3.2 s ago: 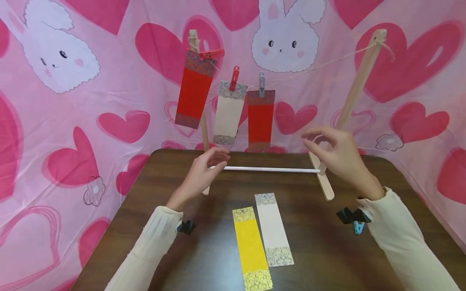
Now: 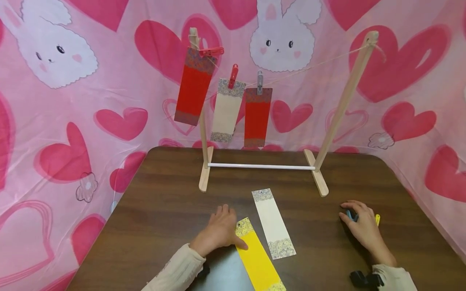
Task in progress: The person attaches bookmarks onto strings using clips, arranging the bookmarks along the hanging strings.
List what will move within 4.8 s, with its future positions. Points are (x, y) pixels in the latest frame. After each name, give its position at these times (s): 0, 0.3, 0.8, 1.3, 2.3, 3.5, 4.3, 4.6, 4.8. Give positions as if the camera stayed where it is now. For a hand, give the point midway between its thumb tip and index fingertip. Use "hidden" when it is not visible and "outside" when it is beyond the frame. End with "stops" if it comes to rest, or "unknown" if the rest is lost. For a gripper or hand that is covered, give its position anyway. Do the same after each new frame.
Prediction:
yellow bookmark: (258, 259) (255, 252) (250, 238) (247, 225) (261, 207) (281, 152) (294, 125) (294, 122) (291, 126)
light blue clothespin: (350, 215) (350, 214) (357, 212) (355, 214) (340, 201) (340, 135) (311, 73) (291, 65) (286, 77)
left hand: (240, 233) (240, 226) (238, 206) (238, 201) (253, 183) (274, 129) (285, 103) (285, 100) (284, 104)
right hand: (344, 212) (347, 211) (355, 209) (350, 211) (342, 203) (340, 138) (312, 58) (290, 49) (283, 62)

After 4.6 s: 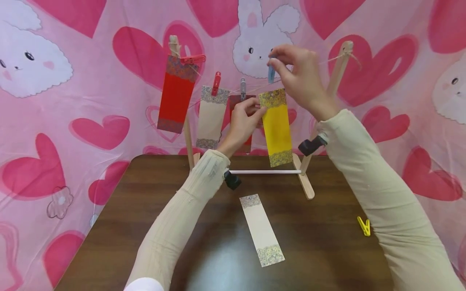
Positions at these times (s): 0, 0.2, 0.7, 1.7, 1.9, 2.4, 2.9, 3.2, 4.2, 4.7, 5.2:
yellow bookmark: (277, 129) (274, 132) (272, 136) (270, 122) stops
cream bookmark: (261, 229) (261, 229) (261, 229) (261, 229) (261, 229) (261, 229) (261, 229) (261, 229) (262, 228) (265, 233) (262, 245)
light blue clothespin: (272, 73) (268, 84) (274, 96) (272, 86) stops
left hand: (268, 106) (267, 110) (266, 113) (254, 135) (242, 147) (237, 169) (240, 188) (245, 194) (256, 216) (253, 214) (255, 218)
right hand: (270, 57) (264, 69) (271, 86) (279, 100) (285, 128) (305, 157) (326, 178) (348, 195) (371, 216) (365, 218) (366, 219)

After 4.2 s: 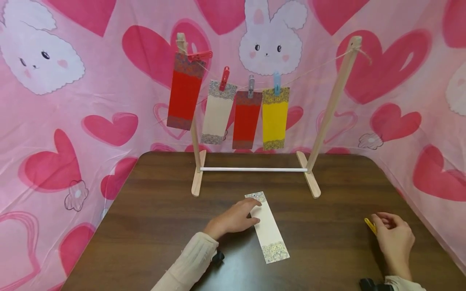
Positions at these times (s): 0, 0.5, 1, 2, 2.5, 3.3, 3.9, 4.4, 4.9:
cream bookmark: (266, 226) (268, 231) (265, 243) (274, 262) (281, 268) (284, 278) (278, 259) (274, 239) (276, 217)
yellow clothespin: (371, 226) (377, 224) (375, 225) (374, 224) (374, 225) (373, 225) (372, 219) (370, 224) (369, 202)
left hand: (260, 214) (258, 212) (260, 216) (256, 232) (260, 247) (272, 256) (278, 226) (276, 207) (272, 190)
right hand: (380, 217) (373, 219) (375, 220) (374, 221) (374, 221) (374, 222) (374, 218) (375, 213) (374, 195)

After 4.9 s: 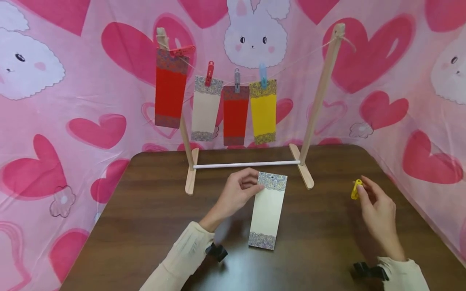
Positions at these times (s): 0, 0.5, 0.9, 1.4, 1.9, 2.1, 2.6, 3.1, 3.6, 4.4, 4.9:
cream bookmark: (267, 211) (265, 194) (268, 176) (275, 158) (285, 139) (290, 128) (302, 104) (308, 101) (305, 97) (303, 95) (299, 97)
yellow clothespin: (356, 190) (356, 172) (355, 161) (353, 148) (353, 133) (352, 122) (345, 80) (319, 40) (304, 47) (303, 51) (307, 52)
left hand: (264, 184) (261, 168) (262, 150) (268, 131) (277, 111) (282, 98) (291, 72) (297, 69) (292, 66) (289, 66) (283, 94)
right hand: (364, 183) (363, 172) (361, 161) (361, 149) (359, 133) (359, 120) (352, 68) (322, 19) (303, 27) (302, 31) (312, 48)

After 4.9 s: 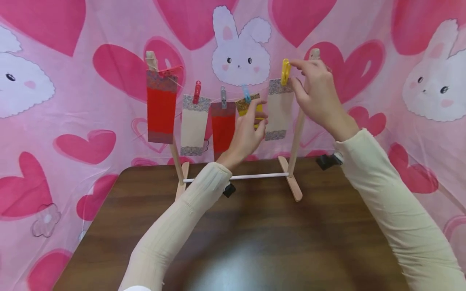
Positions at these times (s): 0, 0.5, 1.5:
left hand: (267, 109) (257, 138) (211, 172)
right hand: (290, 69) (300, 89) (278, 144)

